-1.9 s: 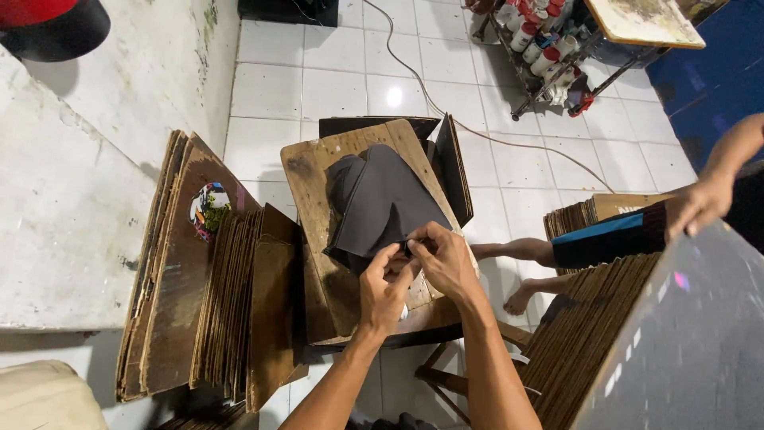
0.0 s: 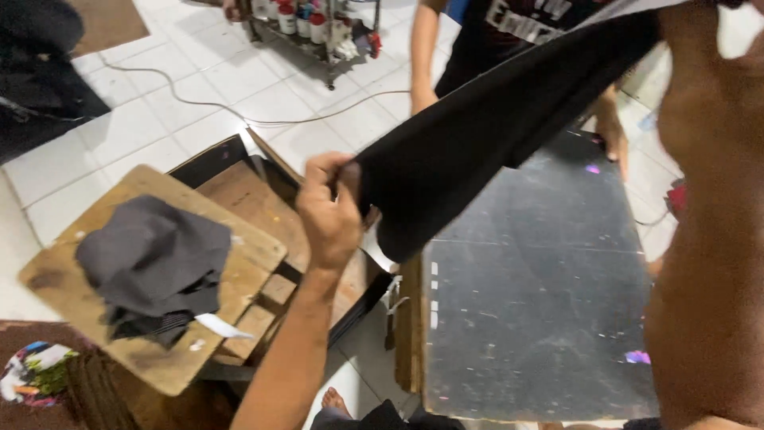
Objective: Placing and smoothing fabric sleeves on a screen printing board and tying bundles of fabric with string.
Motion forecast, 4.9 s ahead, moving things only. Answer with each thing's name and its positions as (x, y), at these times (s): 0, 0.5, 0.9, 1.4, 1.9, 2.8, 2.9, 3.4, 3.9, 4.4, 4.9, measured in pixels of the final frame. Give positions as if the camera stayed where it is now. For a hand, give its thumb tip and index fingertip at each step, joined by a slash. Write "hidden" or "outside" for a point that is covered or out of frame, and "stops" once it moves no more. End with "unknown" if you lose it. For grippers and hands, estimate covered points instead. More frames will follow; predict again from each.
dark gray fabric sleeve: (489, 131) (630, 233) (592, 216) (571, 87) (520, 162) (523, 188) (523, 189) (526, 193) (517, 198) stops
left hand: (349, 164)/(350, 161) (492, 248)/(484, 244) (498, 172)/(487, 172) (469, 115)/(477, 102) (448, 191)/(444, 178) (445, 232)/(444, 226) (445, 234)/(445, 227) (448, 235)/(444, 228) (442, 172)/(433, 167) (435, 178)/(431, 176) (428, 177)/(425, 169)

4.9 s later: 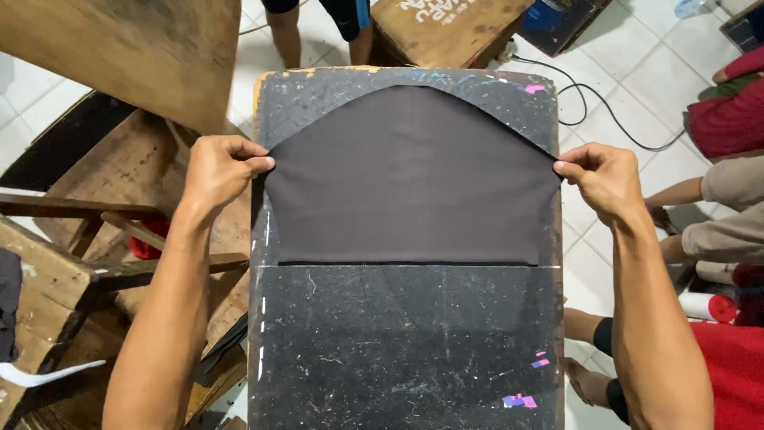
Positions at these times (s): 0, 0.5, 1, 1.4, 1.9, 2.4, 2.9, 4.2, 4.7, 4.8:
left hand: (271, 165)/(267, 151) (407, 308)/(403, 248) (416, 270)/(422, 252) (420, 262)/(425, 260) (276, 262)/(285, 251) (277, 263)/(286, 260) (447, 224)/(419, 164) (335, 183)/(282, 152) (278, 163)/(271, 164) (281, 162)/(271, 157)
right hand: (557, 168)/(561, 157) (413, 293)/(400, 252) (523, 260)/(518, 249) (533, 263)/(524, 262) (407, 277)/(403, 265) (346, 261)/(345, 263) (332, 302)/(337, 297) (470, 222)/(477, 175) (321, 274)/(317, 250) (294, 266)/(290, 250)

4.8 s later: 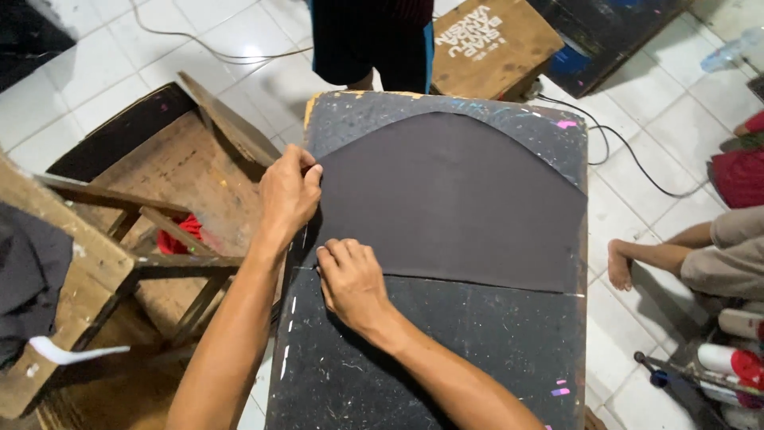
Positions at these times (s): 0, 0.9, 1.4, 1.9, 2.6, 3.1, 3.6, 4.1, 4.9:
dark gray fabric sleeve: (451, 203) (444, 203) (434, 193) stops
left hand: (320, 172)/(312, 167) (303, 173)/(294, 161) (258, 144)/(238, 135) (443, 164)/(429, 130) (389, 247)/(349, 202) (528, 329)/(493, 259) (430, 183)/(412, 146) (399, 190)/(359, 153) (450, 220)/(419, 174)
right hand: (323, 270)/(321, 254) (318, 256)/(326, 240) (274, 223)/(294, 176) (440, 155)/(444, 114) (440, 266)/(447, 214) (492, 251)/(506, 208) (424, 165)/(428, 124) (430, 196)/(434, 155) (469, 214)/(484, 175)

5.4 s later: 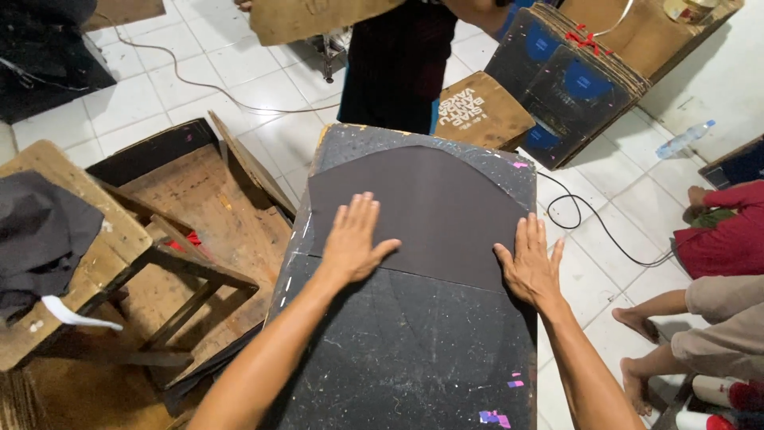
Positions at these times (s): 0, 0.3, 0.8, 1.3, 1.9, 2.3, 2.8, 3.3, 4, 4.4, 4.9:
dark gray fabric sleeve: (43, 231) (43, 231) (43, 231) (36, 219) (30, 201) (43, 207) (53, 170) (33, 244) (249, 208) (407, 339) (408, 343)
left hand: (400, 244)/(376, 205) (363, 278)/(330, 237) (80, 315)/(81, 311) outside outside (12, 208)/outside outside outside outside/(5, 161) (309, 283)/(311, 282) (322, 269)/(321, 268)
right hand: (495, 243)/(520, 221) (483, 267)/(513, 241) (144, 303)/(130, 288) (21, 256)/(28, 250) outside outside outside (54, 172)/(57, 161) (445, 184)/(463, 175) (540, 330)/(542, 332) (511, 332)/(515, 344)

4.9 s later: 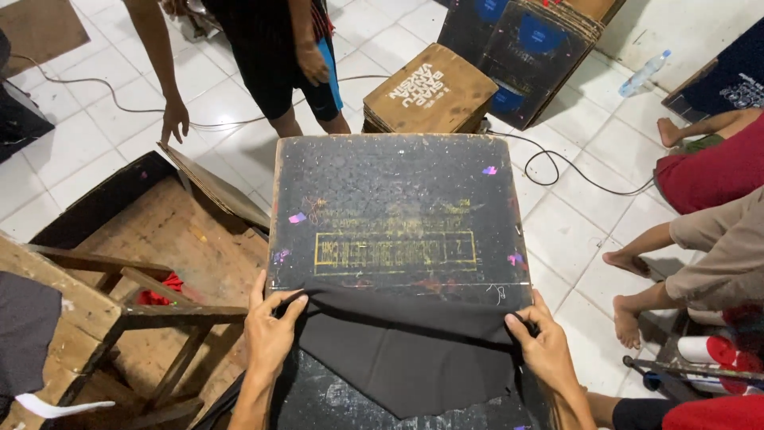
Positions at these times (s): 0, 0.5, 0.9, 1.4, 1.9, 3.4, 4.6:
dark gray fabric sleeve: (408, 350) (410, 299) (412, 154) (399, 169) (397, 180) (398, 217) (397, 218)
left hand: (303, 298)/(303, 296) (258, 267)/(250, 256) (272, 87)/(269, 76) (309, 189)/(302, 179) (301, 235)/(297, 219) (294, 201)/(281, 177) (282, 208)/(274, 213)
right hand: (507, 319)/(513, 329) (605, 275)/(599, 260) (584, 90)/(588, 89) (501, 197)/(509, 196) (501, 230)/(505, 221) (500, 207)/(505, 183) (513, 200)/(519, 202)

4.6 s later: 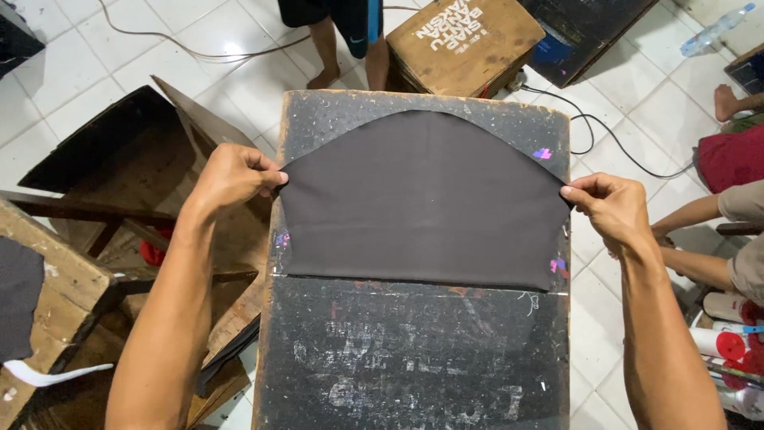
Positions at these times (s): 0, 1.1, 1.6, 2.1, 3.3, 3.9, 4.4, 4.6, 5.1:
left hand: (287, 179)/(279, 184) (459, 336)/(463, 280) (297, 277)/(306, 262) (300, 274)/(299, 270) (350, 196)/(301, 158) (396, 185)/(367, 143) (378, 235)/(337, 188) (380, 231)/(330, 188) (461, 277)/(433, 227)
right hand: (562, 189)/(568, 192) (497, 310)/(486, 281) (422, 301)/(416, 288) (366, 285)/(358, 280) (554, 269)/(561, 229) (410, 158)/(413, 116) (407, 276)/(418, 225) (496, 287)/(523, 244) (405, 189)/(407, 145)

